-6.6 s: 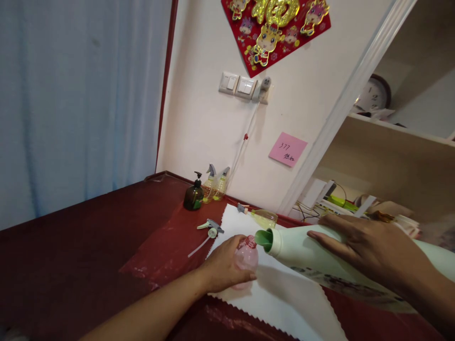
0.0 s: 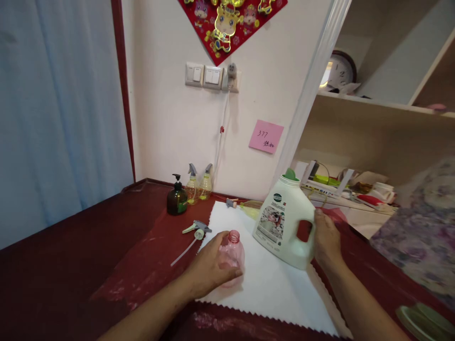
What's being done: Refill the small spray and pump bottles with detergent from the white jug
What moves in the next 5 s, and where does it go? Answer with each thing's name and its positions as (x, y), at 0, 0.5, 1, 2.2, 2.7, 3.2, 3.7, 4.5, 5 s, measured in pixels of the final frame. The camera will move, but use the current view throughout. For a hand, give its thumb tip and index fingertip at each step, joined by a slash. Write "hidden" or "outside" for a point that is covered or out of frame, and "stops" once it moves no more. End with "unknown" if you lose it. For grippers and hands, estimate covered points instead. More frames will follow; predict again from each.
grey and pale green trigger spray head with tube: (199, 229) (199, 229) (199, 229) (199, 229) (199, 229) (199, 229) (201, 230) (195, 211) (227, 164)
left hand: (236, 270)/(236, 238) (236, 272)/(236, 239) (237, 268)/(233, 235) (236, 270)/(236, 237) (238, 272)/(235, 236) (235, 284)/(226, 225) (208, 224)/(204, 217) (210, 212)/(202, 207) (240, 168)/(228, 164)

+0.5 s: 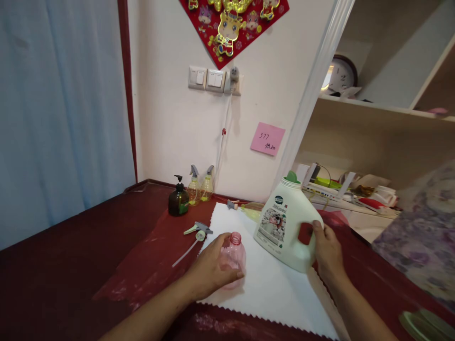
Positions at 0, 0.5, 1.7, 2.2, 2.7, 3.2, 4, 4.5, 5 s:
grey and pale green trigger spray head with tube: (200, 230) (200, 230) (200, 230) (200, 230) (200, 230) (203, 232) (197, 212) (231, 166) (233, 215)
left hand: (238, 274)/(238, 240) (239, 270)/(235, 236) (238, 272)/(237, 238) (240, 274)/(237, 238) (237, 286)/(227, 226) (209, 225)/(206, 218) (212, 213)/(203, 208) (243, 170)/(232, 165) (244, 222)/(232, 211)

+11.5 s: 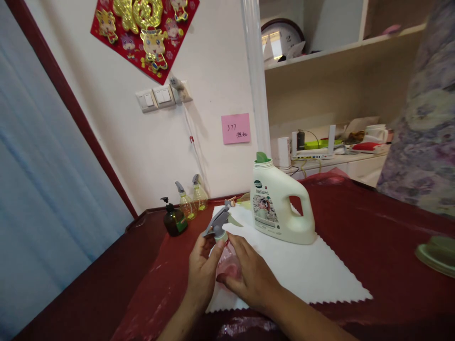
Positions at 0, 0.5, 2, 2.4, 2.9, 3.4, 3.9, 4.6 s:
right hand: (223, 277)/(225, 234) (224, 277)/(226, 234) (224, 275)/(225, 235) (223, 274)/(225, 235) (223, 276)/(224, 235) (226, 277)/(225, 236) (224, 275)/(225, 235) (228, 263)/(229, 232)

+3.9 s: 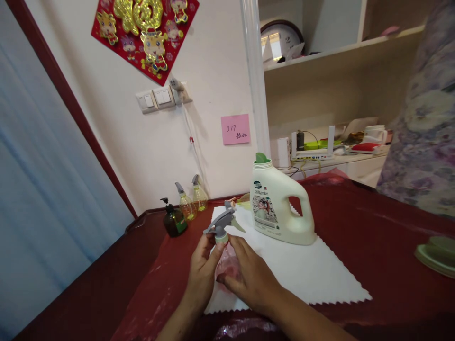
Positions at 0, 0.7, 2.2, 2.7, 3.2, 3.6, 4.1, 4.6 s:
clear pink bottle: (227, 265) (229, 267) (228, 266) (228, 265) (226, 267) (222, 267) (225, 266) (220, 273)
grey and pale green trigger spray head with tube: (221, 224) (222, 225) (220, 225) (220, 225) (220, 224) (210, 221) (216, 225) (217, 232)
left hand: (224, 240)/(223, 230) (226, 240)/(223, 230) (223, 240)/(221, 229) (223, 239)/(221, 231) (222, 240)/(221, 228) (214, 235)/(212, 228) (219, 239)/(220, 232) (220, 241)/(223, 232)
right hand: (224, 276)/(225, 235) (228, 263)/(228, 232) (228, 282)/(228, 236) (226, 284)/(228, 236) (232, 255)/(232, 236) (236, 248)/(234, 238) (227, 271)/(232, 239) (220, 233)/(211, 215)

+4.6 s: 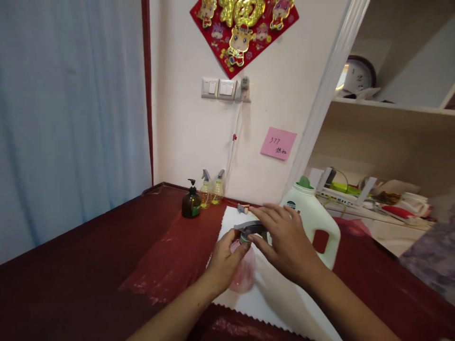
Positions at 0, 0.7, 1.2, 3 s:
clear pink bottle: (242, 269) (241, 269) (240, 270) (228, 239)
grey and pale green trigger spray head with tube: (248, 230) (247, 230) (247, 230) (208, 208)
left hand: (250, 240)/(251, 232) (251, 247)/(248, 233) (249, 243)/(249, 234) (234, 227)/(216, 216)
right hand: (253, 232)/(249, 213) (251, 232)/(244, 224) (249, 232)/(242, 223) (244, 287)/(243, 256)

